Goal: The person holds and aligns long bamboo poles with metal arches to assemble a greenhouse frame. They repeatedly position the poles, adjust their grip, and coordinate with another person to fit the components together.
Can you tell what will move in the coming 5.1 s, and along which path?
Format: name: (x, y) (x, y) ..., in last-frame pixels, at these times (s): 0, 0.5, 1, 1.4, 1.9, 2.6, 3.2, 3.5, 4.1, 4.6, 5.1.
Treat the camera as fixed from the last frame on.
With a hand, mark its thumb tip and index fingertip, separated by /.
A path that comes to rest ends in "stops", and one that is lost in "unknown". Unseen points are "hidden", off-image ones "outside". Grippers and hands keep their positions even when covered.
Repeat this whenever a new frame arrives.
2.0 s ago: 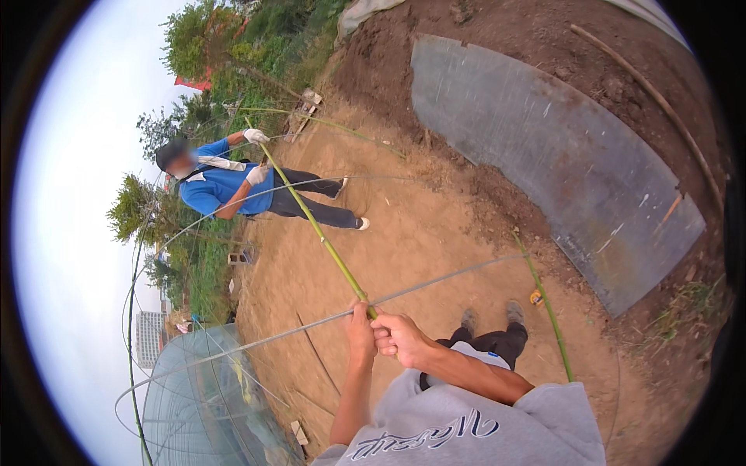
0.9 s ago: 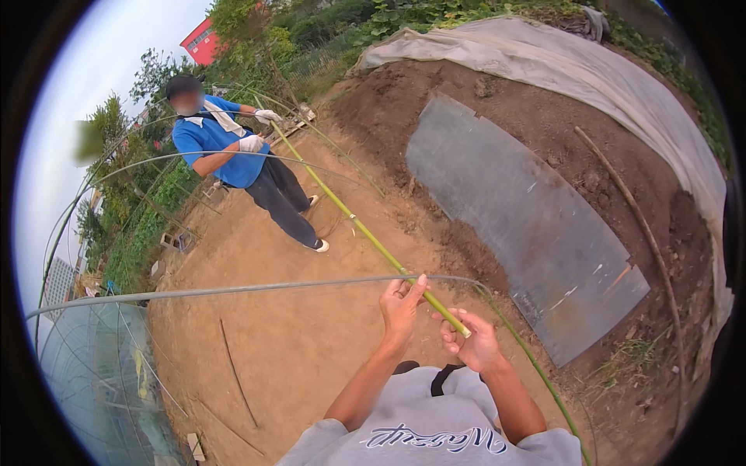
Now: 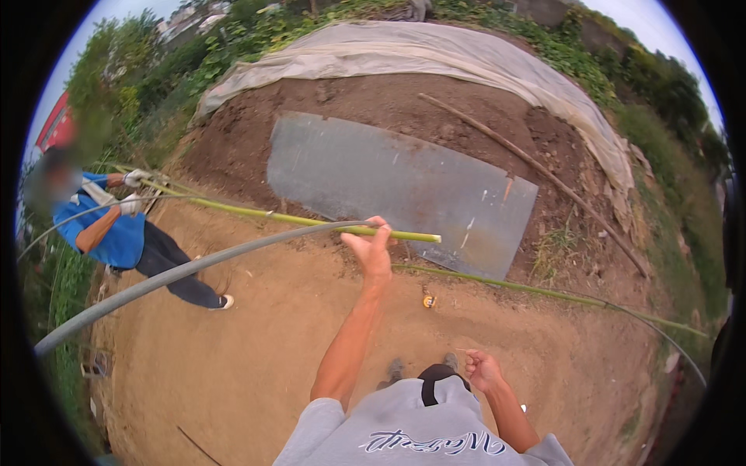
thick yellow-green bamboo pole: (270, 214) (302, 214) (338, 217) (335, 215) hidden hidden hidden hidden hidden hidden (368, 213)
left hand: (385, 224)/(364, 225) (363, 212)/(365, 217) (337, 206)/(343, 207) (340, 209)/(337, 206) (335, 196)/(338, 198) (343, 198)/(353, 206) (360, 203)/(370, 215) (352, 201)/(362, 211) (335, 199)/(344, 208) (341, 199)/(348, 207) (344, 199)/(351, 207)
right hand: (473, 352)/(469, 354) (572, 339)/(570, 338) (623, 328)/(626, 328) (612, 300)/(608, 298) (607, 287)/(605, 282) stops

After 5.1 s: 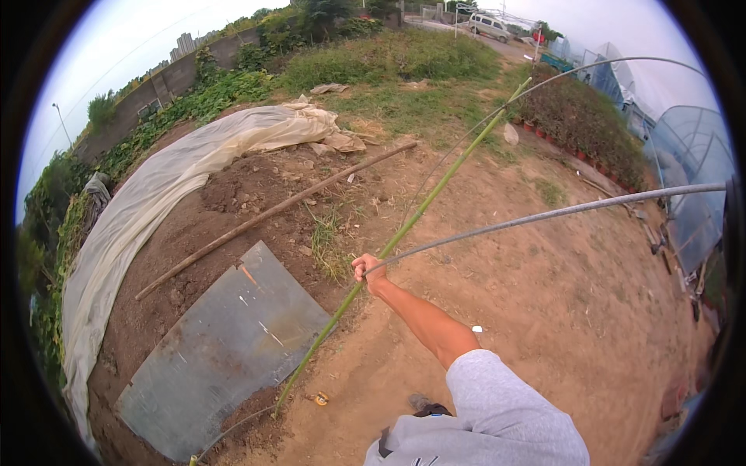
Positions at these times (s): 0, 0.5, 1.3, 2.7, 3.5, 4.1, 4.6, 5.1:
thick yellow-green bamboo pole: (194, 460) (192, 464) outside outside stops

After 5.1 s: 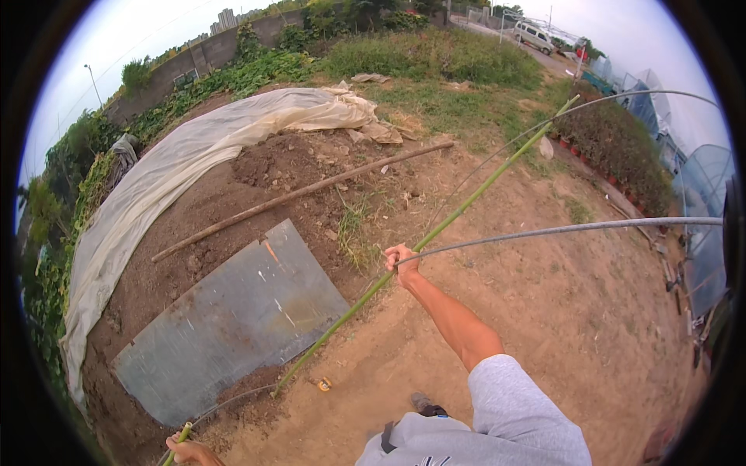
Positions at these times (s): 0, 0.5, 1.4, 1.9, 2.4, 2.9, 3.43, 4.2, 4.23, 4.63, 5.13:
thick yellow-green bamboo pole: (178, 444) (179, 447) (179, 449) (176, 447) (176, 447) (176, 450) (175, 451) (172, 456) stops

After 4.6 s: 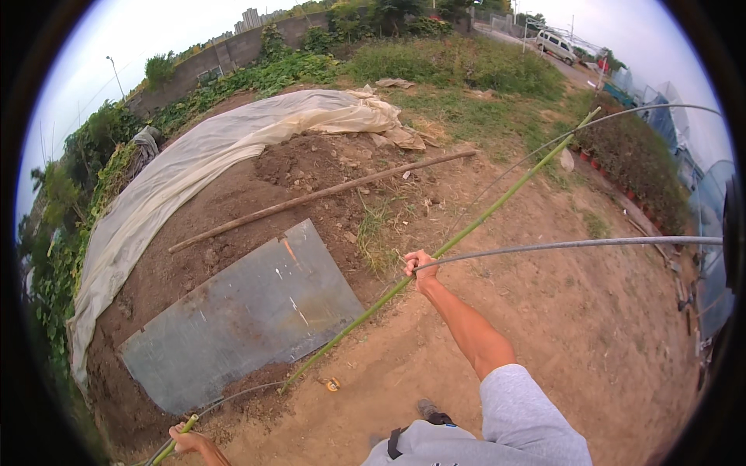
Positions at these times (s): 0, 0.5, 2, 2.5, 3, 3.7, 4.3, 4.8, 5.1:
thick yellow-green bamboo pole: (173, 445) (171, 446) outside outside stops

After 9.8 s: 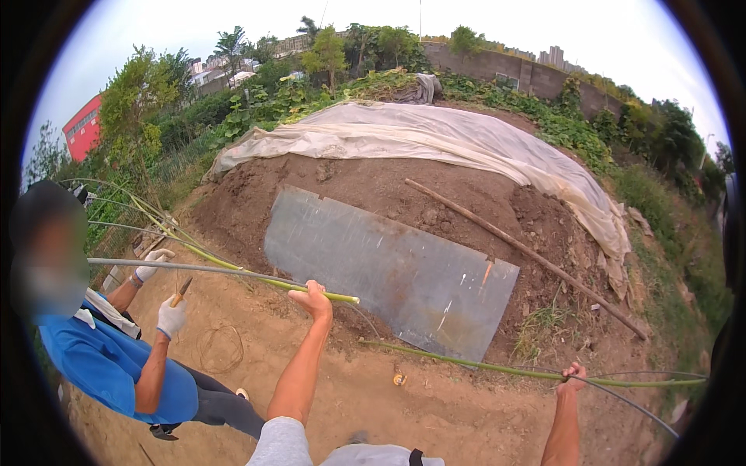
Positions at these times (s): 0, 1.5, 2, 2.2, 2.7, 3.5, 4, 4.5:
slender green bamboo pole: (578, 380) (578, 380) (580, 380) (579, 380) (581, 380) (563, 376) stops

